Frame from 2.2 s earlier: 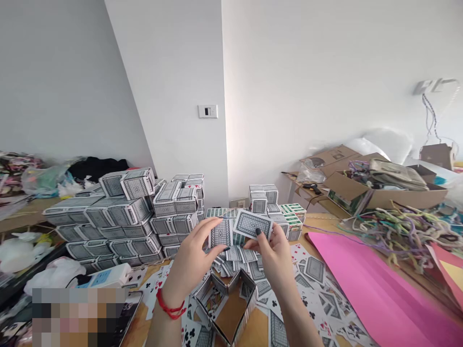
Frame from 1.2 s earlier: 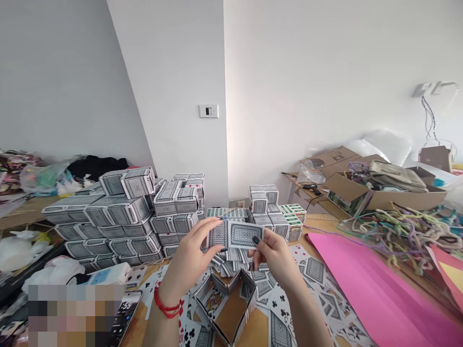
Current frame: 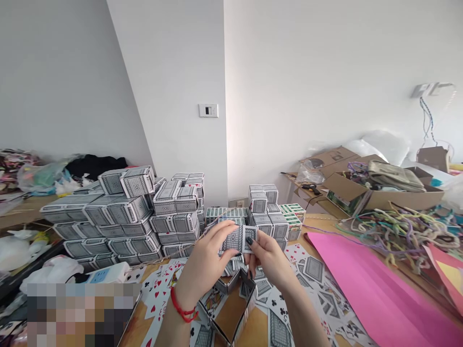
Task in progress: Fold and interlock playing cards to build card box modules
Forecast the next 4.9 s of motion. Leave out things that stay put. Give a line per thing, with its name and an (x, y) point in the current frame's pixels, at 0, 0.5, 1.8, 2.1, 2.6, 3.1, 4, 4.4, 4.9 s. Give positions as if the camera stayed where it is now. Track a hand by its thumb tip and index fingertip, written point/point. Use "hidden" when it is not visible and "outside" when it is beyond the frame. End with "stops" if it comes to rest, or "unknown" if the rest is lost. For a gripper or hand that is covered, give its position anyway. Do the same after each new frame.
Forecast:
interlocked playing card module: (232, 239) (225, 234) (223, 233) (224, 234) (232, 235) (236, 233) (236, 235) (238, 236) (242, 230)
flat gray-backed playing card: (247, 239) (236, 233) (233, 232) (233, 233) hidden hidden hidden hidden hidden
folded gray-backed playing card: hidden hidden (247, 235) (247, 234) (247, 235) (250, 232) (252, 234) (252, 235) (256, 230)
left hand: (232, 248)/(239, 228) (223, 242)/(228, 223) (220, 241)/(223, 222) (220, 242)/(224, 223) (228, 245)/(227, 222) (231, 237)/(223, 210) (225, 227)/(227, 226) (229, 229)/(229, 228) (235, 232)/(231, 224)
right hand: (246, 237)/(250, 249) (252, 250)/(255, 256) (248, 232)/(249, 240) (249, 231)/(250, 239) (248, 230)/(249, 241) (251, 230)/(248, 234) (253, 230)/(249, 233) (251, 232)/(249, 236) (262, 232)/(254, 228)

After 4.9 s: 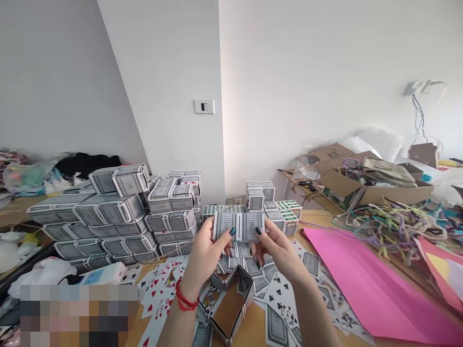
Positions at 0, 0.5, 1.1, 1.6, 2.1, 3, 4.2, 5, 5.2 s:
interlocked playing card module: (239, 227) (225, 224) (211, 228) (213, 233) (212, 232) (213, 231) (218, 222) stops
flat gray-backed playing card: hidden hidden (276, 264) (272, 257) (253, 230) (241, 247) (231, 238) stops
folded gray-backed playing card: hidden hidden hidden hidden hidden hidden hidden (259, 254) (258, 237)
left hand: (232, 229)/(228, 221) (216, 225)/(212, 235) (207, 216)/(210, 220) (211, 220)/(209, 207) (208, 218)/(207, 207) (208, 218)/(202, 204) (220, 224)/(212, 214) (213, 220)/(214, 216) (214, 220)/(216, 220)
right hand: (259, 228)/(251, 224) (282, 296)/(277, 263) (284, 282)/(280, 267) (281, 247)/(277, 250) (271, 233)/(268, 223) (257, 241)/(248, 237) (261, 233)/(260, 240) (266, 255)/(267, 253) (265, 238)/(267, 246)

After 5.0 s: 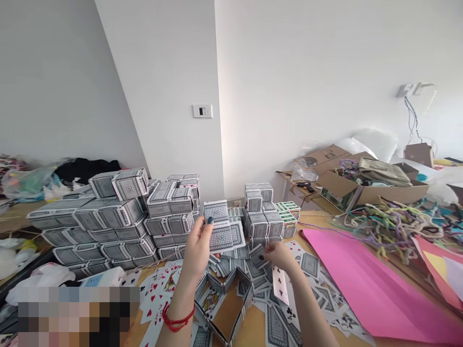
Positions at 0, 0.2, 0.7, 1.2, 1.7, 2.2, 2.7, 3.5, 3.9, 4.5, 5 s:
interlocked playing card module: (216, 222) (217, 222) (217, 222) (222, 229) (223, 233) (230, 237) (231, 237) (227, 233) (226, 233) (226, 249) (227, 254)
folded gray-backed playing card: (258, 256) (257, 238) (257, 238) (253, 241) (246, 243) (253, 248) (253, 248) (247, 239) (245, 241) (234, 271) (229, 273)
flat gray-backed playing card: hidden hidden hidden hidden hidden hidden hidden hidden (273, 267) (282, 226) (271, 220)
left hand: (212, 222)/(212, 219) (212, 222)/(214, 223) (211, 223)/(214, 225) (215, 224)/(218, 222) (215, 224)/(215, 238) (220, 226)/(221, 237) (220, 227)/(221, 238) (214, 223)/(215, 235) (214, 223)/(216, 228) (218, 226)/(221, 224) (223, 233)/(228, 232)
right hand: (265, 257)/(266, 255) (263, 239)/(266, 247) (265, 238)/(268, 245) (261, 237)/(264, 245) (254, 240)/(258, 250) (255, 242)/(261, 254) (253, 242)/(258, 254) (284, 292)/(279, 266) (279, 277)/(279, 271) (299, 221)/(287, 225) (277, 229)/(276, 225)

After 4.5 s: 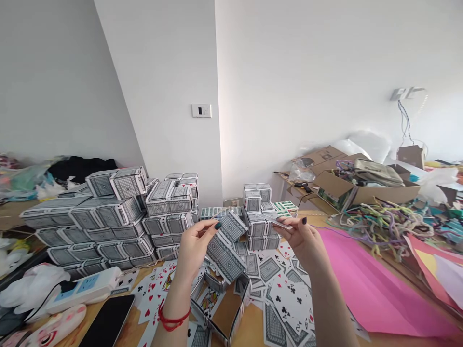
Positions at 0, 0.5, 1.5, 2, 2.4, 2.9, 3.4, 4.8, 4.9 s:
interlocked playing card module: (226, 248) (227, 252) (221, 258) (222, 269) (224, 267) (223, 249) stops
folded gray-backed playing card: (234, 269) (229, 271) (220, 281) (217, 292) (219, 291) (214, 271) (216, 268) stops
flat gray-backed playing card: (281, 225) (270, 219) (256, 240) (259, 256) (257, 251) (261, 236) stops
left hand: (218, 225)/(221, 223) (223, 231)/(227, 231) (222, 233)/(226, 234) (228, 241)/(233, 249) (228, 236)/(230, 229) (224, 232)/(223, 220) (223, 232)/(222, 222) (225, 230)/(223, 224) (223, 228)/(223, 225)
right hand: (298, 220)/(286, 223) (276, 227)/(275, 223) (267, 236)/(263, 243) (261, 247)/(257, 256) (258, 242)/(255, 249) (264, 231)/(270, 243) (264, 238)/(268, 248) (262, 239)/(260, 242) (261, 239)/(260, 242)

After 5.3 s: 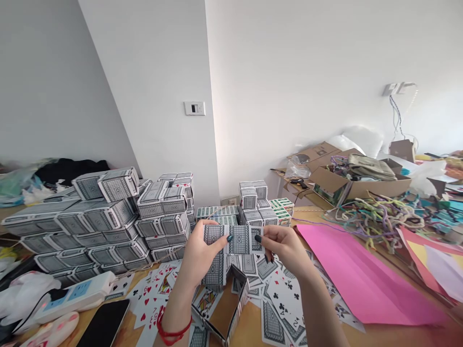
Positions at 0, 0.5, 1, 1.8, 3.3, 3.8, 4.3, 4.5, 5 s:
interlocked playing card module: (221, 250) (220, 249) (220, 250) (224, 244) (223, 243) (236, 262) (223, 240) (219, 233) (209, 224)
folded gray-backed playing card: (214, 273) (214, 273) (214, 274) (221, 267) (223, 265) (245, 282) (238, 247) (235, 235) (225, 216)
flat gray-backed playing card: (256, 238) (254, 239) (254, 239) (255, 232) (246, 229) hidden hidden hidden hidden
left hand: (225, 234)/(217, 228) (224, 234)/(216, 228) (225, 234)/(217, 228) (226, 233)/(217, 225) (226, 230)/(216, 221) (230, 246)/(232, 245) (210, 227)/(211, 229) (205, 225)/(205, 224) (193, 220)/(195, 223)
right hand: (256, 239)/(256, 244) (254, 238)/(256, 246) (253, 236)/(257, 248) (256, 226)/(253, 234) (245, 231)/(240, 228) (250, 237)/(244, 227) (265, 277)/(266, 252) (264, 277)/(266, 250) (267, 252)/(268, 251)

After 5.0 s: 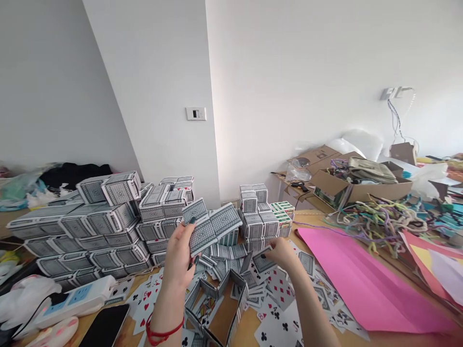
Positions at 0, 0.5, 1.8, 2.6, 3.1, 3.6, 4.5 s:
interlocked playing card module: (210, 227) (207, 218) (208, 217) (205, 216) (207, 216) stops
folded gray-backed playing card: (226, 220) (219, 204) (220, 201) (217, 201) (218, 201) (220, 201) (222, 203)
flat gray-backed playing card: (265, 260) (265, 230) (240, 234) (241, 234) (244, 233) (243, 233) (237, 238)
left hand: (194, 223)/(196, 227) (200, 225)/(197, 235) (205, 222)/(199, 242) (204, 222)/(195, 241) (203, 222)/(197, 242) stops
right hand: (268, 256)/(269, 255) (277, 226)/(273, 230) (252, 230)/(246, 234) (255, 230)/(249, 233) (257, 229)/(251, 231) (256, 229)/(249, 232) (248, 231)/(240, 235)

